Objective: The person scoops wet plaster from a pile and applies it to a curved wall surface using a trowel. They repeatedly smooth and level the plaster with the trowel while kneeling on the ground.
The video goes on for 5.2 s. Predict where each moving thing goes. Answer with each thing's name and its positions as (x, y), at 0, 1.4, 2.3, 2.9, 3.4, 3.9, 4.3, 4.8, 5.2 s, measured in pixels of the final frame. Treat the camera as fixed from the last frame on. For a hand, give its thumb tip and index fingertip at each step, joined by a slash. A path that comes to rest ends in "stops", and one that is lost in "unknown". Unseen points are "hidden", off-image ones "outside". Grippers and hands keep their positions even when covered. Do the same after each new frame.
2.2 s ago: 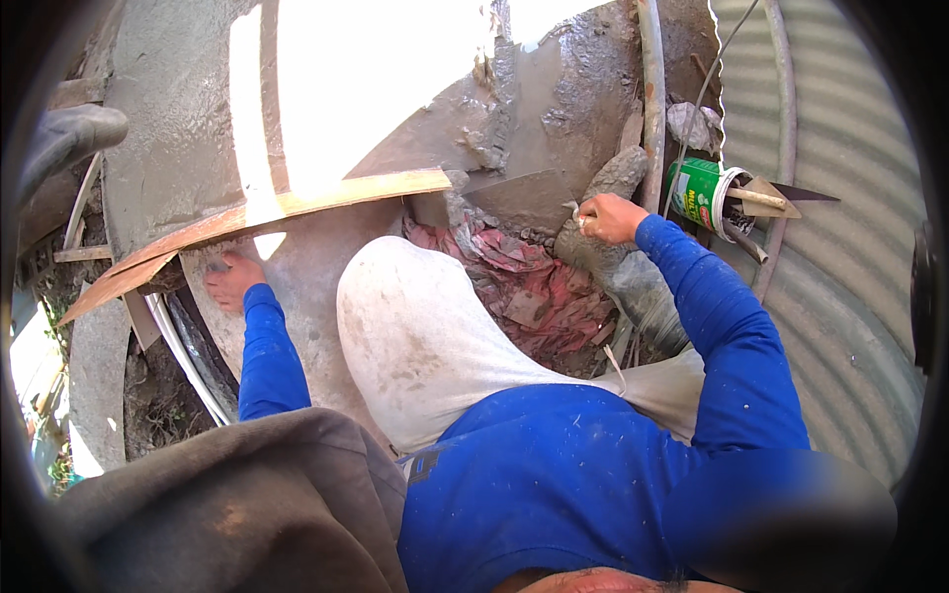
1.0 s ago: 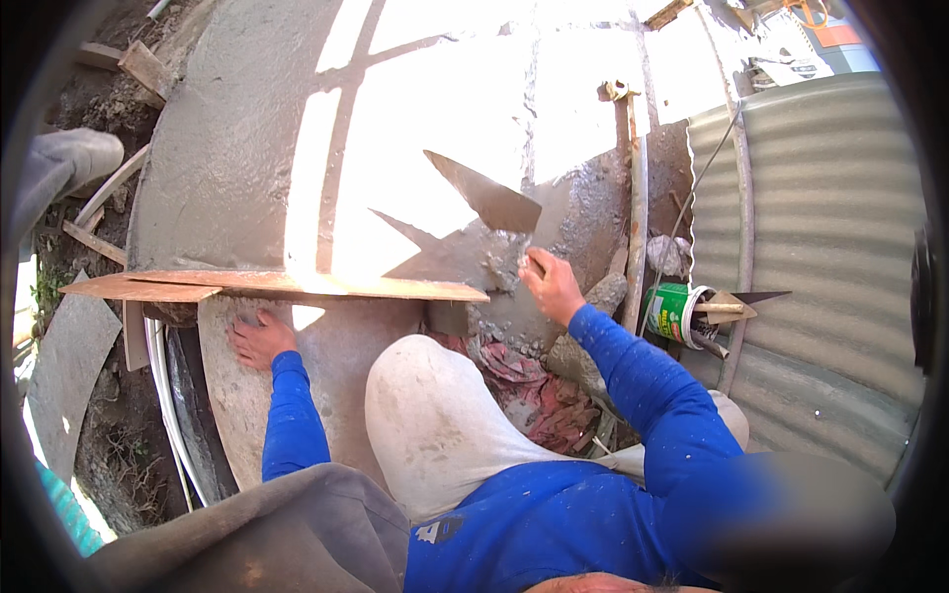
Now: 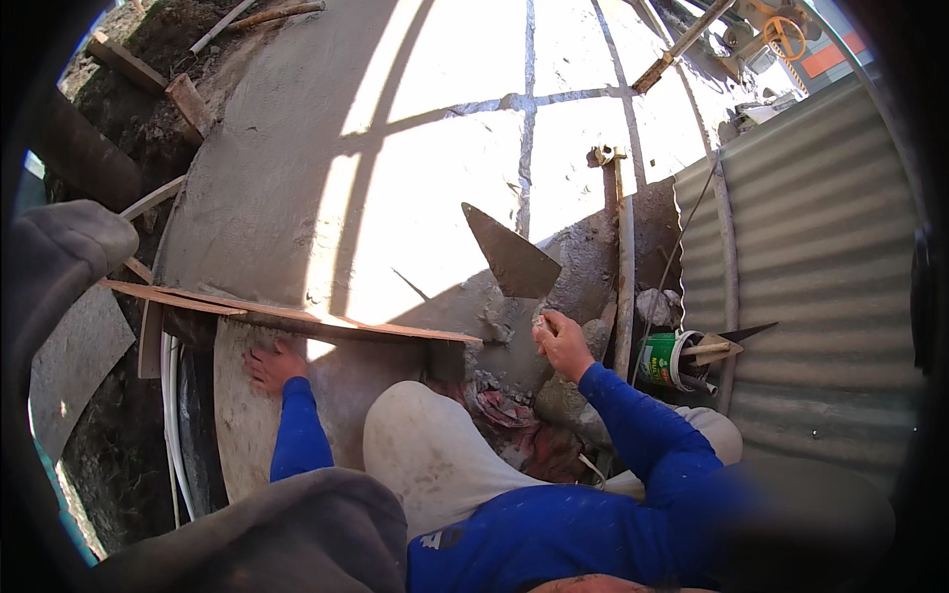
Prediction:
large pointed steel trowel with wooden handle: (519, 267) (422, 267) (355, 273) (370, 298) (349, 267) (355, 248) (375, 220) (311, 276) (365, 244)
right hand: (535, 328)/(537, 318) (474, 286)/(475, 272) (402, 254)/(406, 253) (413, 274)/(411, 264) (399, 266)/(397, 254) (394, 256)/(394, 243) (420, 230)/(418, 231) (348, 285)/(345, 274) (405, 253)/(402, 249)

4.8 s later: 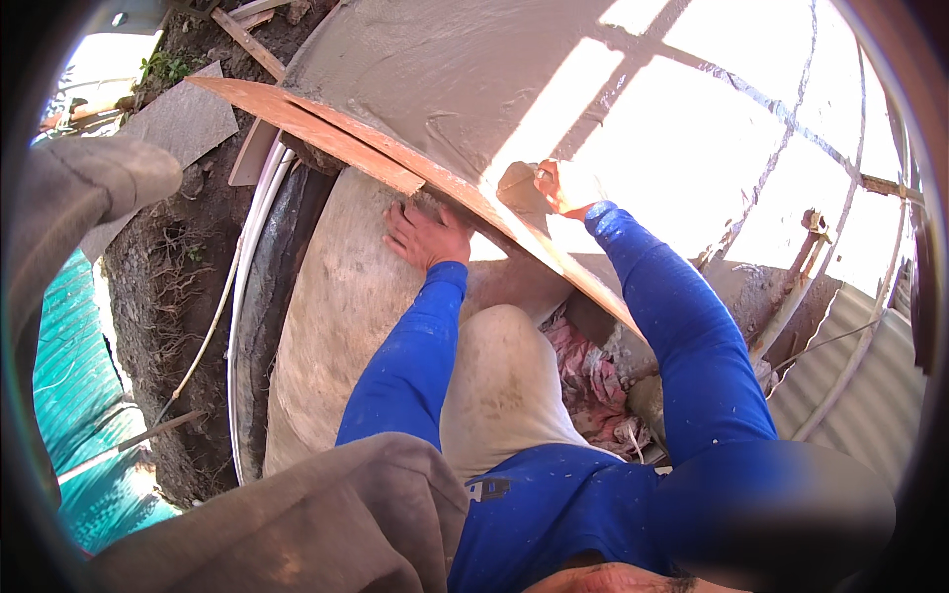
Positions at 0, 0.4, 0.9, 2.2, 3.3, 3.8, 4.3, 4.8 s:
large pointed steel trowel with wooden handle: (504, 151) (573, 143) (592, 188) (701, 192) (567, 93) (679, 143) (718, 192) (674, 148)
left hand: (443, 207)/(408, 201) (443, 206)/(408, 200) (438, 207)/(403, 202) (433, 205)/(399, 204) (448, 205)/(414, 196) (429, 203)/(395, 202) (424, 196)/(384, 202) (425, 196)/(389, 204)
right hand: (544, 186)/(544, 170) (611, 181)/(609, 173) (652, 237)/(648, 223) (692, 212)/(697, 210) (568, 142)/(575, 134) (668, 203)/(679, 192) (702, 218)/(700, 214) (651, 178)/(661, 179)

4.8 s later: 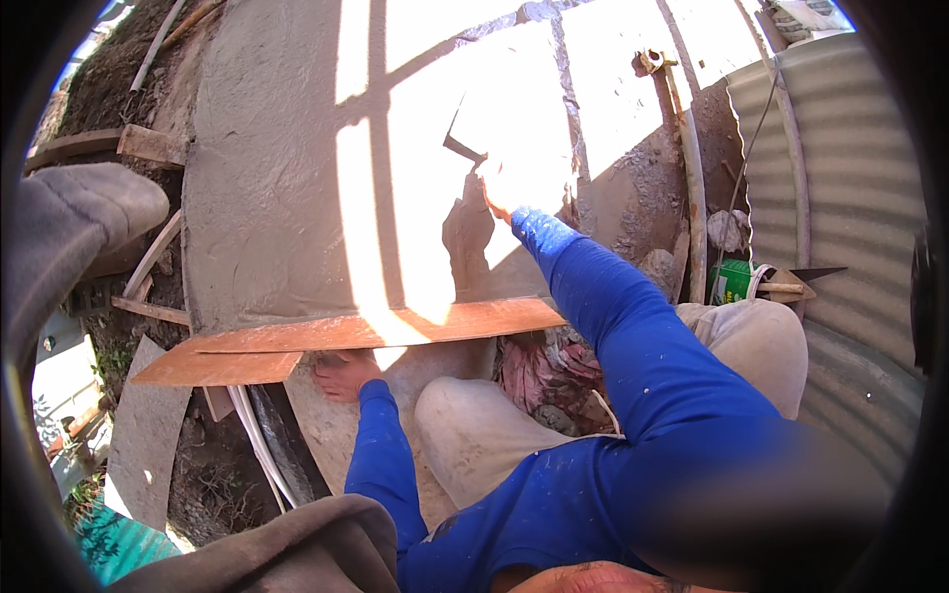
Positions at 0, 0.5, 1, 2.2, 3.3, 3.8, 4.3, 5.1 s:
large pointed steel trowel with wooden handle: (473, 136) (515, 95) (539, 73) (553, 31) (493, 43) (435, 82) (521, 82) (544, 93)
right hand: (478, 177)/(488, 168) (517, 130)/(526, 122) (544, 100)/(544, 107) (566, 59)/(569, 59) (510, 73)/(522, 66) (465, 122)/(468, 98) (535, 120)/(550, 104) (564, 133)/(572, 119)

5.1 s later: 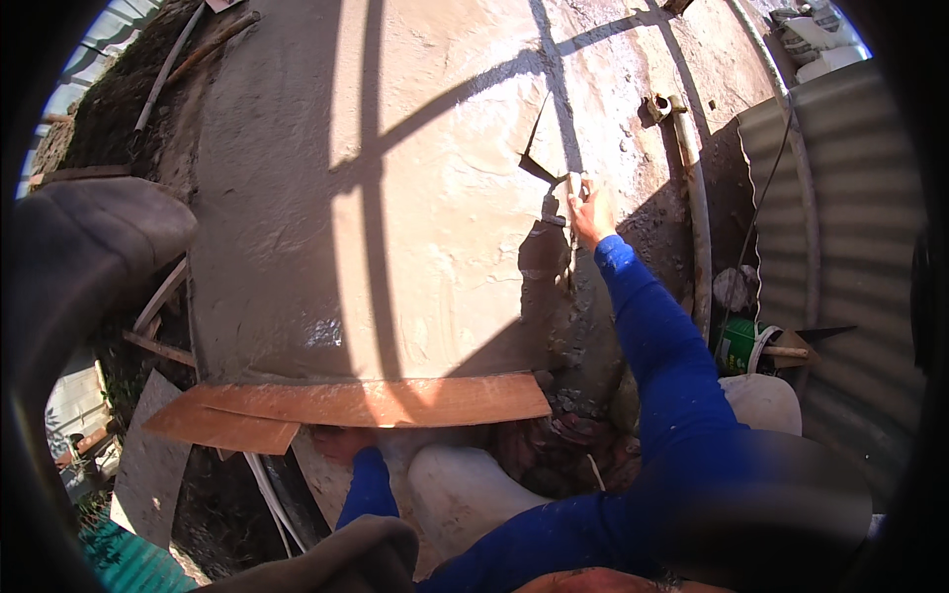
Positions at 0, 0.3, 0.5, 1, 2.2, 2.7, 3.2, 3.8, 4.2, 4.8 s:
large pointed steel trowel with wooden handle: (552, 153) (505, 170) (447, 183) (549, 221) (452, 189) (571, 230) (553, 225) (554, 236) (547, 250) (620, 242)
left hand: (337, 410)/(308, 426) (335, 408)/(311, 423) (334, 410)/(313, 423) (333, 407)/(312, 422) (334, 405)/(315, 419) (332, 404)/(314, 420) (340, 385)/(321, 403) (327, 401)/(310, 419) stops
right hand: (571, 198)/(581, 180) (524, 225)/(538, 202) (476, 253)/(484, 226) (539, 270)/(544, 268) (435, 248)/(444, 240) (572, 264)/(573, 268) (551, 270)/(554, 273) (559, 277)/(563, 279) (560, 294)/(570, 290) (639, 280)/(646, 270)

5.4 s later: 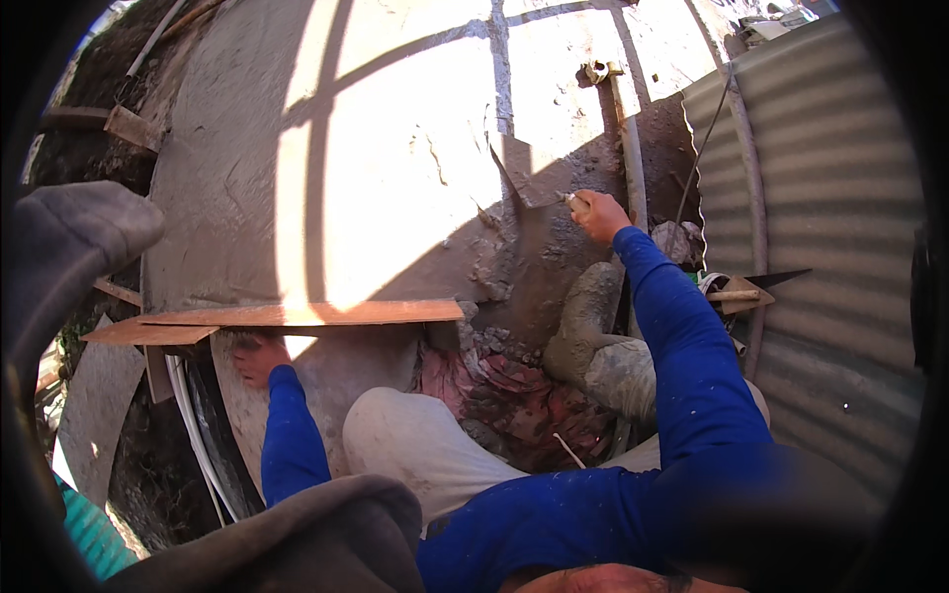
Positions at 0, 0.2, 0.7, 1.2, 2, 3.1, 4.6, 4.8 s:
large pointed steel trowel with wooden handle: (534, 182) (526, 179) (568, 183) (573, 197) (576, 152) (576, 152) (551, 144) (490, 168)
left hand: (253, 332)/(233, 352) (255, 328)/(234, 348) (254, 328)/(238, 347) (256, 334)/(236, 351) (270, 339)/(239, 349) (272, 338)/(240, 348) (255, 325)/(232, 342) (255, 324)/(231, 340)
right hand: (573, 215)/(576, 202) (575, 214)/(577, 198) (589, 223)/(596, 209) (580, 208)/(588, 199) (481, 125)/(488, 118) (483, 128)/(491, 127) (564, 203)/(572, 188) (542, 184)/(548, 171)

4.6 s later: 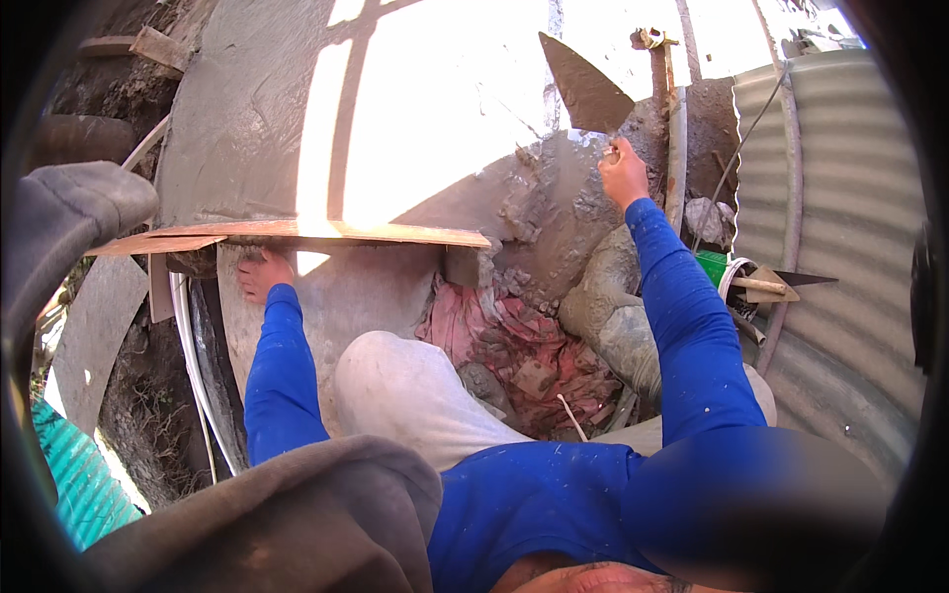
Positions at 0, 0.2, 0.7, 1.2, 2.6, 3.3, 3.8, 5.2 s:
large pointed steel trowel with wooden handle: (595, 101) (530, 114) (574, 198) (569, 223) (507, 134) (458, 123) (412, 147) (532, 128)
left hand: (263, 248)/(237, 264) (264, 247)/(237, 263) (283, 248)/(249, 255) (279, 253)/(248, 259) (287, 253)/(254, 261) stops
right hand: (602, 159)/(611, 146) (583, 134)/(590, 124) (621, 184)/(626, 171) (602, 188)/(599, 173) (559, 127)/(557, 114) (472, 147)/(474, 156) (466, 175)/(465, 162) (517, 149)/(519, 151)

